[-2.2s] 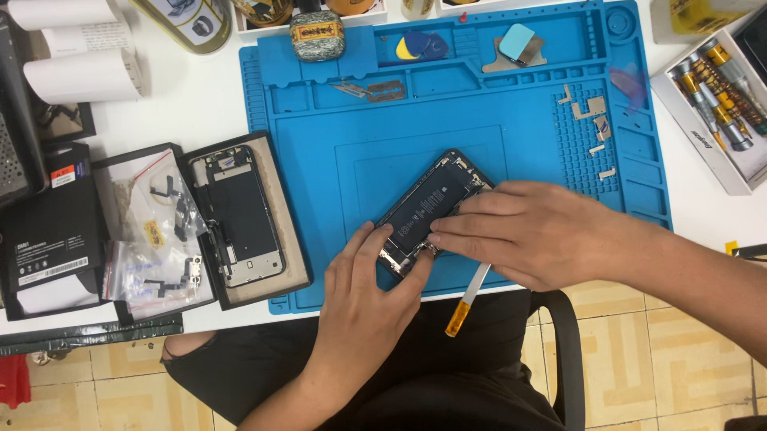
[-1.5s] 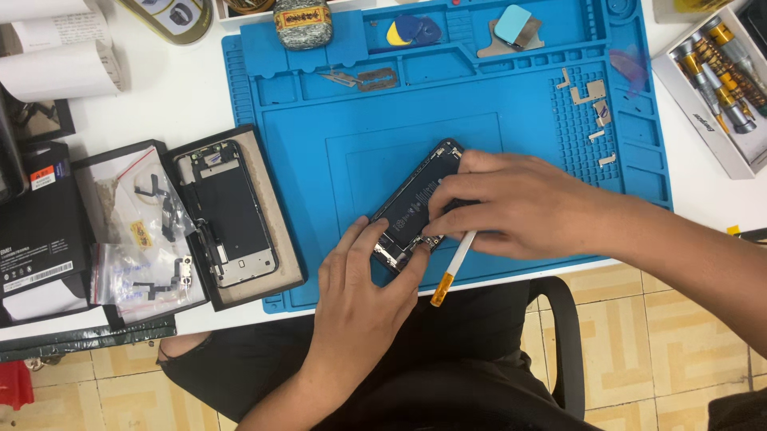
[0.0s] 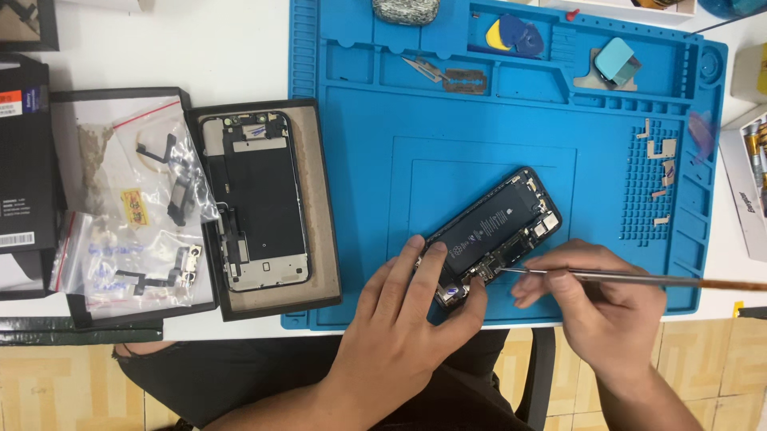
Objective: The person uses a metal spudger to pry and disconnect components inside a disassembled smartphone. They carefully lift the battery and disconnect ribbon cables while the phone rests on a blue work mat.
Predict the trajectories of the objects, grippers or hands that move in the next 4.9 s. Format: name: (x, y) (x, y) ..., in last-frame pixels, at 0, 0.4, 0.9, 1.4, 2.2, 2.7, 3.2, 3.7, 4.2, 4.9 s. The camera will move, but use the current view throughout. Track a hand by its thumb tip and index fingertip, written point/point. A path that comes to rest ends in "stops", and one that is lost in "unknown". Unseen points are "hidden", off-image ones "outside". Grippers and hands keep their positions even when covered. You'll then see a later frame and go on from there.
opened black smartphone body: (484, 237) (483, 239) (498, 243) (497, 246) (522, 276) (511, 283) (519, 260) (544, 282) (522, 273) (607, 393)
metal tweezers with orange taped end: (635, 279) (611, 276) (606, 276) (566, 237) (536, 228) (526, 216) (695, 252) (632, 282) (632, 255) outside
left hand: (451, 302)/(480, 286) (447, 303)/(478, 286) (462, 301)/(485, 287) (457, 310)/(492, 295) (502, 328)/(522, 305) (503, 327)/(520, 307) (488, 314)/(506, 304) (514, 326)/(529, 323) (522, 328)/(535, 330) (623, 414)/(588, 355)
right hand: (551, 270)/(532, 260) (524, 265)/(514, 258) (525, 268)/(512, 265) (514, 256)/(508, 261) (512, 268)/(494, 254) (504, 263)/(491, 252) (671, 276)/(620, 279) (603, 316)/(591, 300) (545, 287)/(586, 290) (766, 368)/outside

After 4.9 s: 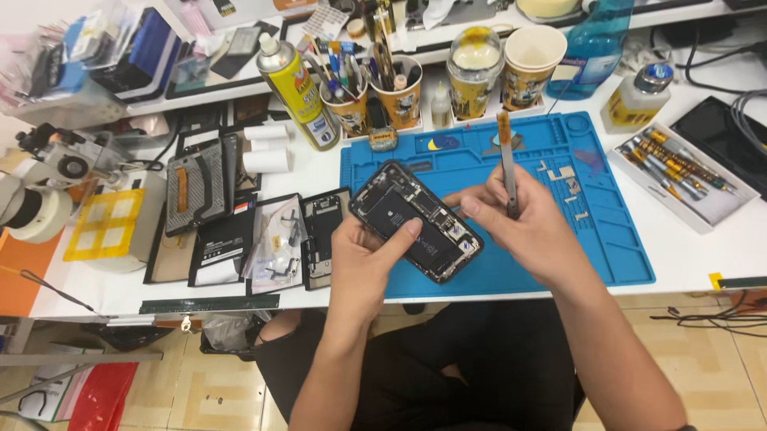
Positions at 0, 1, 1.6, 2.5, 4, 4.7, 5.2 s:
opened black smartphone body: (416, 221) (407, 235) (403, 254) (399, 266) (399, 276) (387, 286) (381, 283)
metal tweezers with orange taped end: (508, 171) (491, 198) (498, 222) (503, 214) (508, 234) (564, 322) (475, 346)
left hand: (416, 222)/(406, 209) (416, 221)/(390, 209) (411, 248)/(385, 222) (401, 252)/(393, 225) (410, 263)/(394, 229) (393, 275)/(364, 243) (398, 273)/(375, 245)
right hand: (466, 198)/(504, 203) (439, 222)/(475, 227) (447, 242)/(489, 246) (451, 253)/(489, 252) (448, 271)/(489, 270) (559, 302)/(509, 298) (437, 329)/(431, 305)

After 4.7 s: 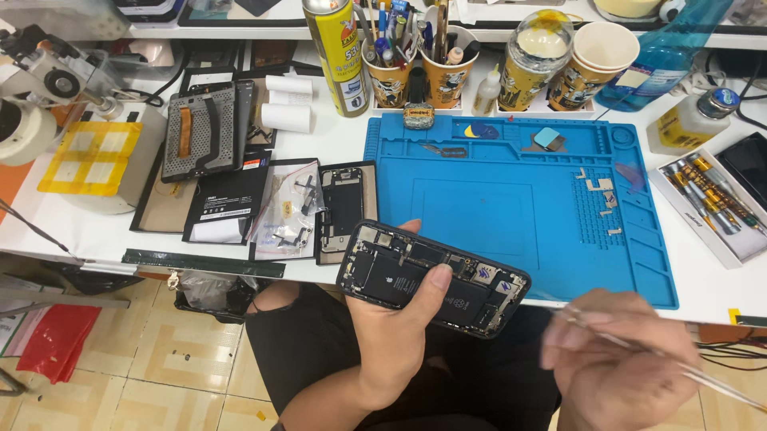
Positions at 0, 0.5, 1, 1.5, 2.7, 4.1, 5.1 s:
opened black smartphone body: (433, 279) (427, 276) (421, 282) (423, 290) (424, 295) (429, 242) (430, 285)
metal tweezers with orange taped end: (653, 353) (547, 364) (539, 362) (543, 363) (526, 355) (586, 328) (626, 323)
left hand: (443, 269)/(411, 228) (450, 268)/(425, 233) (444, 275)/(422, 242) (446, 283)/(427, 249) (439, 280)/(404, 263) (437, 229)/(410, 203) (444, 282)/(435, 277)
right hand: (650, 330)/(584, 315) (497, 337)/(497, 311) (485, 331)/(487, 306) (499, 326)/(494, 302) (491, 306)/(482, 286) (548, 284)/(538, 255) (562, 339)/(538, 314)

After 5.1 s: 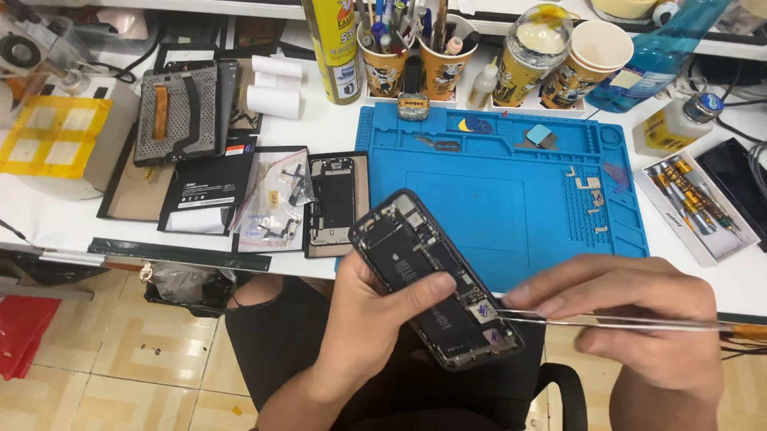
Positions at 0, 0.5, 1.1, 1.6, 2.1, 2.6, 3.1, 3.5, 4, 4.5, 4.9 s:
opened black smartphone body: (436, 280) (414, 268) (405, 278) (409, 273) (413, 276) (411, 278) (414, 265) (417, 260) (419, 259) (428, 259) (428, 265)
metal tweezers with orange taped end: (641, 323) (528, 347) (530, 377) (514, 387) (555, 340) (514, 348) (518, 326) (535, 327) (506, 316) (501, 302) (623, 350)
left hand: (451, 278)/(441, 273) (443, 268)/(425, 249) (434, 277)/(425, 258) (434, 265)/(427, 258) (442, 276)/(427, 262) (441, 278)/(426, 251) (442, 261)/(426, 246) (437, 253)/(408, 216) (438, 254)/(400, 230) (436, 252)/(410, 224) (425, 252)/(409, 201)
right hand: (574, 338)/(548, 312) (474, 313)/(465, 289) (481, 318)/(471, 308) (492, 336)/(468, 306) (495, 300)/(497, 289) (490, 304)/(475, 298) (495, 287)/(478, 287) (479, 283)/(494, 279) (462, 266)/(471, 261) (469, 258)/(476, 257) (673, 346)/(572, 306)

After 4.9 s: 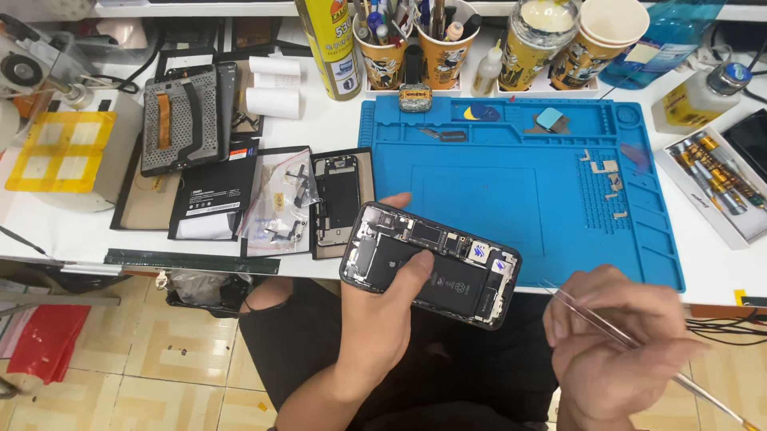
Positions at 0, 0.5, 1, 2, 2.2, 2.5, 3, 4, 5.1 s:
opened black smartphone body: (430, 266) (429, 264) (432, 266) (440, 270) (439, 270) (439, 270) (442, 270) stops
metal tweezers with orange taped end: (641, 351) (549, 345) (543, 350) (570, 322) (568, 320) (563, 316) (574, 315) (562, 322) (560, 331)
left hand: (426, 253)/(408, 200) (425, 253)/(408, 212) (430, 260)/(415, 218) (445, 260)/(420, 218) (444, 258)/(420, 216) (442, 257)/(417, 218) (448, 256)/(424, 219) (443, 257)/(420, 222) (444, 267)/(423, 226)
right hand: (696, 347)/(585, 303) (479, 317)/(489, 289) (476, 313)/(484, 286) (500, 297)/(498, 275) (498, 297)/(497, 280) (498, 297)/(497, 280) (511, 288)/(503, 271) (503, 295)/(498, 288) (501, 300)/(500, 287)

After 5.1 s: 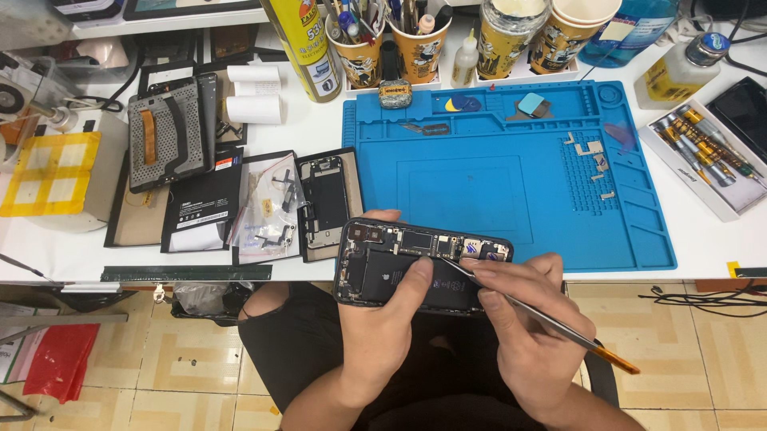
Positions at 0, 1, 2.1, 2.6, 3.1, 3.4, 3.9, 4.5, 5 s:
opened black smartphone body: (424, 268) (427, 265) (433, 283) (429, 288) (429, 290) (432, 295) (436, 294) (429, 284) (436, 283)
metal tweezers with orange taped end: (539, 316) (547, 307) (602, 357) (568, 376) (566, 368) (568, 370) (573, 372) (565, 365) (567, 369)
left hand: (423, 260)/(399, 222) (425, 256)/(398, 216) (430, 272)/(402, 225) (422, 280)/(397, 233) (424, 283)/(399, 238) (426, 289)/(400, 252) (429, 289)/(399, 250) (422, 282)/(393, 236) (433, 282)/(399, 231)
right hand: (480, 290)/(479, 277) (484, 286)/(481, 278) (527, 315)/(539, 310) (502, 346)/(508, 327) (499, 337)/(508, 324) (503, 345)/(513, 327) (513, 343)/(513, 325) (497, 332)/(501, 310) (499, 332)/(505, 311)

